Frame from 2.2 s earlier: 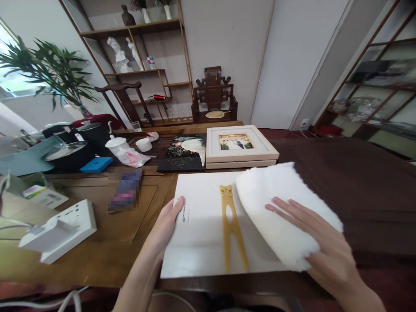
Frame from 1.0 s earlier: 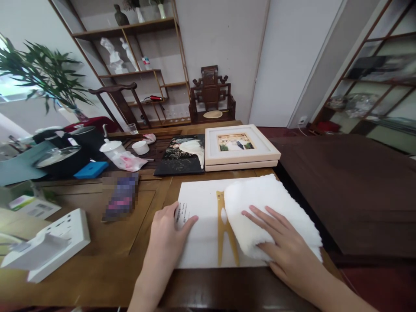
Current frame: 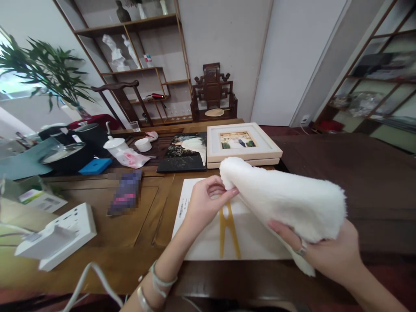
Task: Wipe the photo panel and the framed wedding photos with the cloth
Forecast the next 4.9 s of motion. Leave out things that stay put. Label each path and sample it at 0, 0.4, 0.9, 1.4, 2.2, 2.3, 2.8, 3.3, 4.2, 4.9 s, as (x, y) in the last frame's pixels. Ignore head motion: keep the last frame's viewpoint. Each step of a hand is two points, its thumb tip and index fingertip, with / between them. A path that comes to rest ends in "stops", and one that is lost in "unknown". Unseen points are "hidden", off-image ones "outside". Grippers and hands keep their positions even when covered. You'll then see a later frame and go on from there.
white fluffy cloth: (286, 204) (279, 200) (289, 195) (287, 195) (283, 194) (287, 192) (300, 191) (291, 196) (288, 195) (294, 191)
left hand: (238, 189)/(234, 188) (232, 173)/(229, 175) (245, 182)/(243, 190) (245, 188)/(238, 196) (286, 244)/(284, 233) (293, 249)/(288, 234) (306, 257)/(325, 260) (257, 212)/(250, 212) (274, 209)/(264, 197) (288, 226)/(287, 228)
right hand: (270, 219)/(275, 208) (286, 199)/(294, 183) (291, 201)/(305, 181) (296, 197)/(305, 178) (292, 184)/(298, 171) (293, 185)/(302, 171) (289, 189)/(313, 175) (289, 195)/(303, 177) (287, 196)/(303, 174) (283, 202)/(295, 177)

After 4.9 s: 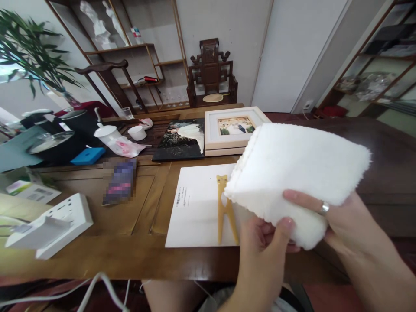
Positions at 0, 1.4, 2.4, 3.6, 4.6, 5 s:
white fluffy cloth: (298, 178) (296, 183) (330, 151) (279, 221) (271, 209) (256, 172)
left hand: (290, 214)/(288, 216) (251, 204)/(241, 201) (208, 188)/(210, 179) (186, 197)/(193, 182) stops
right hand: (286, 189)/(299, 164) (291, 198)/(292, 164) (307, 175)/(333, 150) (277, 245)/(261, 251) (278, 238)/(265, 244) (267, 198)/(246, 192)

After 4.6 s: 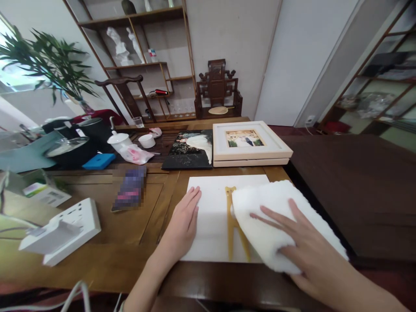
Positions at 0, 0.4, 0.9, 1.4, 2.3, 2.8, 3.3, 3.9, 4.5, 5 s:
white fluffy cloth: (285, 224) (268, 185) (276, 211) (284, 231) (276, 246) (244, 183) (244, 228) (243, 252) (226, 197) (258, 222)
left hand: (198, 209)/(203, 192) (198, 208)/(203, 192) (198, 209)/(204, 192) (198, 208)/(204, 192) (197, 208)/(203, 192) (197, 208)/(203, 193) (197, 208)/(203, 193) (195, 206)/(202, 193) (192, 202)/(198, 188) (201, 208)/(205, 196)
right hand: (293, 255)/(280, 261) (279, 212)/(257, 205) (289, 238)/(267, 233) (287, 255)/(269, 258) (272, 273)/(243, 263) (245, 204)/(222, 194) (245, 260)/(229, 262) (213, 283)/(216, 267) (206, 222)/(201, 217) (248, 246)/(234, 247)

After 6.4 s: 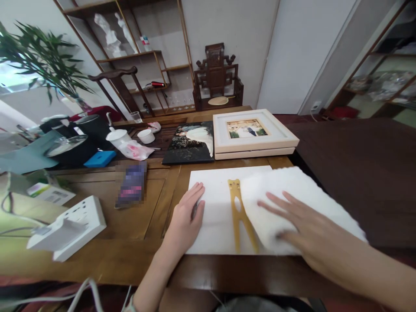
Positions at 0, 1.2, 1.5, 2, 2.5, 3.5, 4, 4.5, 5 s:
white fluffy cloth: (292, 208) (273, 183) (269, 178) (280, 206) (265, 194) (256, 233) (240, 178) (254, 247) (235, 181)

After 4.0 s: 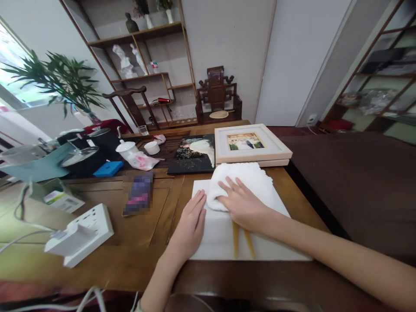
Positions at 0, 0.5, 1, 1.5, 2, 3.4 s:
white fluffy cloth: (240, 186) (254, 251) (236, 190) (246, 248) (225, 198) (272, 188)
left hand: (205, 210)/(209, 195) (205, 210)/(208, 195) (203, 210)/(208, 194) (203, 210)/(208, 196) (191, 202)/(195, 188) (207, 214)/(213, 201)
right hand: (231, 206)/(218, 198) (237, 293)/(231, 283) (219, 211)/(212, 203) (233, 280)/(226, 276) (210, 222)/(204, 218) (280, 204)/(254, 202)

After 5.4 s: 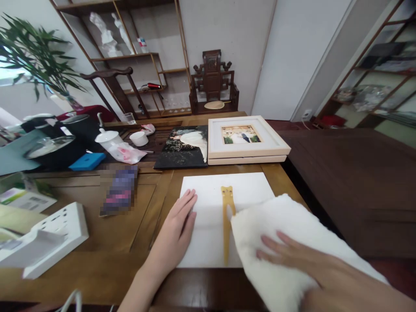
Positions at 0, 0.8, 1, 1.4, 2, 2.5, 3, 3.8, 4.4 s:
white fluffy cloth: (292, 251) (298, 260) (282, 226) (260, 180) (272, 242) (244, 189) (244, 235) (247, 261) (234, 198)
right hand: (304, 276)/(276, 283) (296, 299)/(264, 281) unknown

